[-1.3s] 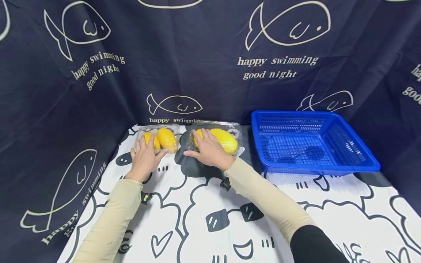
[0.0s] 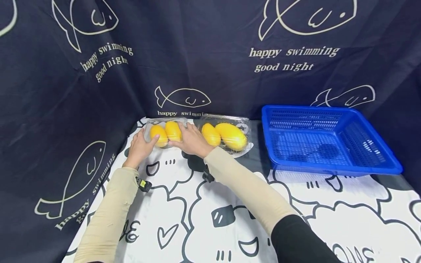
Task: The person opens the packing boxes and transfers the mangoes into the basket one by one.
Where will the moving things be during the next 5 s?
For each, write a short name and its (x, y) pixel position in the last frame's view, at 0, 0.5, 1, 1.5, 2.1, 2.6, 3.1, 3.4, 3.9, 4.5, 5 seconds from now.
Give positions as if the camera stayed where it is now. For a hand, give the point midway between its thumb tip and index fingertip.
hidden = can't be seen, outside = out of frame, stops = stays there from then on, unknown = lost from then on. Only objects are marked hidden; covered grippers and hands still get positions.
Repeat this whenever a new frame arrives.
clear plastic clamshell box with two mangoes: (166, 132) (165, 132) (165, 132) (165, 133) (164, 134) (163, 135) (164, 133) (164, 132) (165, 130) (169, 134) (175, 136)
right hand: (177, 132) (177, 133) (178, 134) (179, 134) (180, 134) (178, 136) (179, 134) (181, 132) (182, 130) (189, 136) (197, 139)

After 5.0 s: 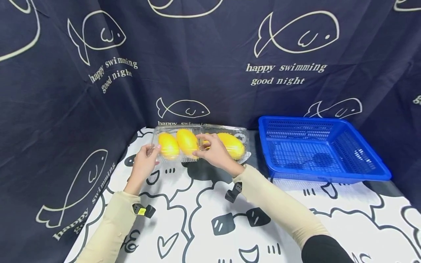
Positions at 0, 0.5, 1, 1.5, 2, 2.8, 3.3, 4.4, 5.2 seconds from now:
clear plastic clamshell box with two mangoes: (177, 143) (183, 147) (193, 157) (203, 169) (208, 178) stops
left hand: (158, 144) (163, 150) (173, 162) (184, 176) (190, 184) (190, 184) (191, 186) (185, 192) (198, 201)
right hand: (197, 146) (205, 149) (216, 161) (226, 175) (231, 185) (232, 187) (232, 190) (234, 193) (234, 200)

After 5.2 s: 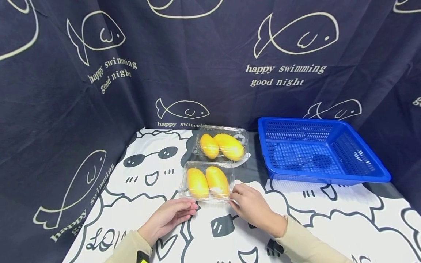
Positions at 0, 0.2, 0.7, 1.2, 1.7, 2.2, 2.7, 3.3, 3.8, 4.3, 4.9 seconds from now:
left hand: (197, 203) (203, 201) (214, 201) (222, 203) (224, 202) (225, 201) (227, 201) (227, 201) (226, 200) (219, 199) (210, 197)
right hand: (233, 201) (234, 202) (235, 201) (234, 202) (235, 201) (236, 202) (237, 198) (239, 192) (235, 194) stops

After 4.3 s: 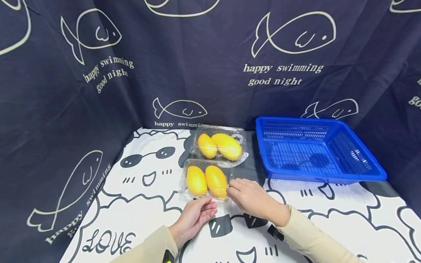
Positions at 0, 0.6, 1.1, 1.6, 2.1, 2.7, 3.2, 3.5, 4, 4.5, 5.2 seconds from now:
left hand: (217, 199) (208, 197) (203, 196) (202, 196) (202, 197) (202, 196) (201, 197) (204, 196) stops
right hand: (231, 194) (232, 195) (232, 196) (232, 200) (220, 199) (207, 195) (203, 193) (204, 188) (204, 186) (205, 180) (213, 186)

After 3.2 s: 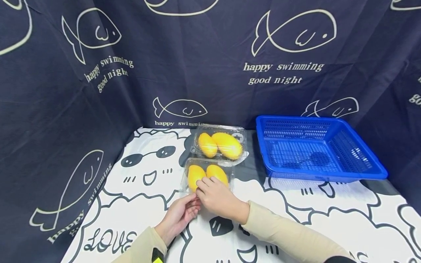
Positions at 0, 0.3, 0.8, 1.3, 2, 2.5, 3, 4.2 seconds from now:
left hand: (202, 196) (204, 195) (204, 194) (205, 193) (205, 194) (205, 197) (199, 197) (186, 181)
right hand: (204, 192) (205, 187) (205, 185) (206, 179) (214, 185) (217, 185) stops

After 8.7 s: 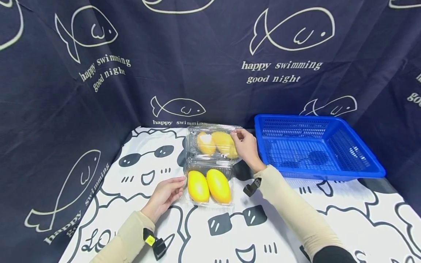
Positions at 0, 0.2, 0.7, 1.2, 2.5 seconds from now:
right hand: (236, 132) (238, 131) (235, 133) (230, 146) (220, 170)

